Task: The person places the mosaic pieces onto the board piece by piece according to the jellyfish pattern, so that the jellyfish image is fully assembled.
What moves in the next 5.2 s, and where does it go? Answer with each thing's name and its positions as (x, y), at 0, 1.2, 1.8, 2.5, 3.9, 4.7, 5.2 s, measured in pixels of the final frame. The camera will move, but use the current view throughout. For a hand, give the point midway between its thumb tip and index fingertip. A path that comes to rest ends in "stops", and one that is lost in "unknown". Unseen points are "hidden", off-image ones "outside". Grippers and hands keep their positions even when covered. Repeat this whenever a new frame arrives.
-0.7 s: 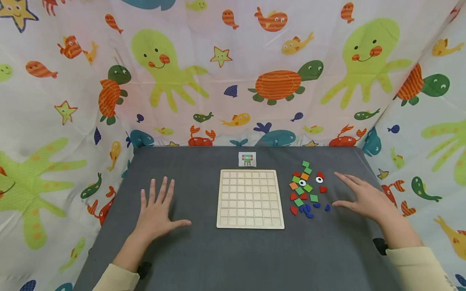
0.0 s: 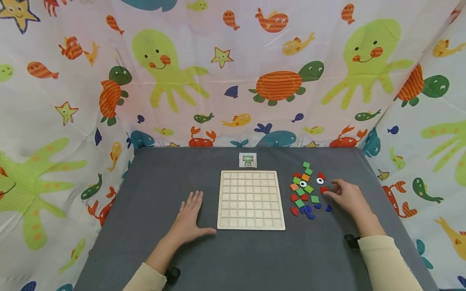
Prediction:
red quarter-circle tile: (323, 190) (327, 189) (326, 187) (309, 181) (272, 178) (264, 182) (264, 183)
right hand: (327, 189) (325, 191) (322, 188) (305, 183) (269, 180) (262, 183) (271, 179)

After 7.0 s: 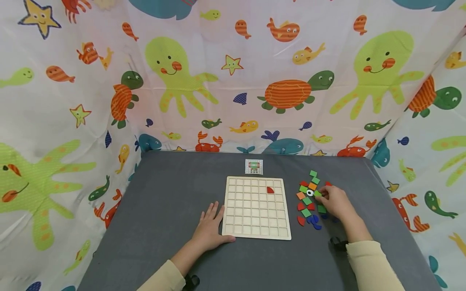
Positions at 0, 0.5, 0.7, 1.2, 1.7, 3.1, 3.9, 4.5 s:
light green square tile: (317, 194) (304, 187) (298, 186) (284, 186) (271, 186) (263, 190) stops
right hand: (316, 195) (305, 188) (299, 186) (285, 186) (272, 187) (267, 188) (298, 191) (316, 199)

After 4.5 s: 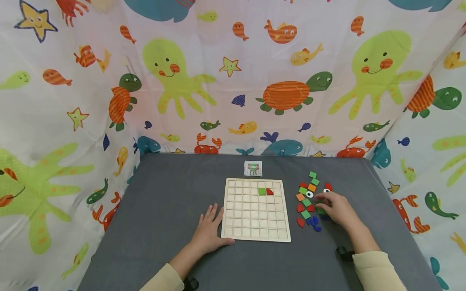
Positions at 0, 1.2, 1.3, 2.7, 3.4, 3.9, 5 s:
green square tile: (320, 210) (321, 208) (319, 205) (269, 189) (254, 190) stops
right hand: (315, 200) (320, 208) (319, 205) (270, 189) (255, 190) (253, 191) (288, 188)

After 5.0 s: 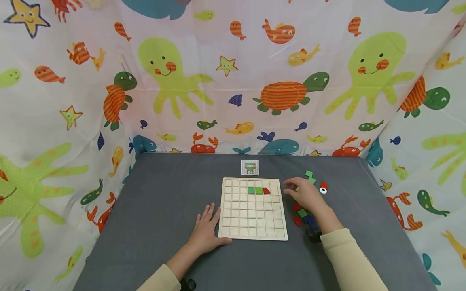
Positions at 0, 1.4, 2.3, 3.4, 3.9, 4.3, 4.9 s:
light green square tile: hidden (299, 186) (281, 181) (252, 185) (245, 188) stops
right hand: (285, 187) (300, 187) (282, 181) (255, 185) (247, 188) (245, 190) (250, 184)

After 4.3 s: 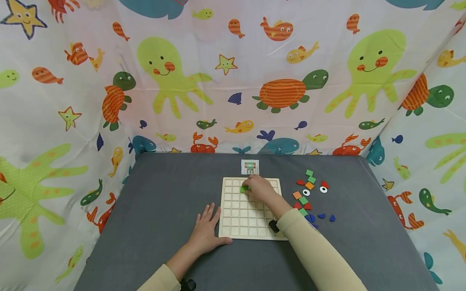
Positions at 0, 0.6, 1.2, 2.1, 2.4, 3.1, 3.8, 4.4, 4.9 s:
red quarter-circle tile: (298, 205) (298, 205) (298, 205) (298, 205) (298, 205) (293, 203) (287, 196) (273, 189) (263, 186)
right hand: (245, 189) (250, 184) (280, 181) (296, 201) (295, 205) (293, 203) (288, 197) (274, 189) (264, 187)

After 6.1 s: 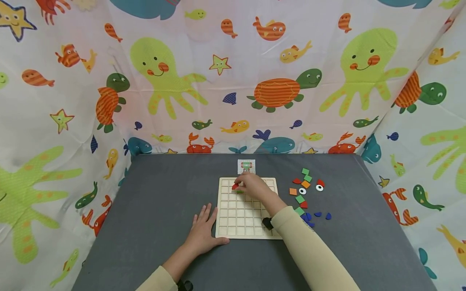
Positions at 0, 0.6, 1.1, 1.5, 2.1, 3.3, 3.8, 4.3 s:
right hand: (237, 186) (233, 190) (234, 182) (243, 181) (269, 179) (307, 183) (306, 184) (300, 182)

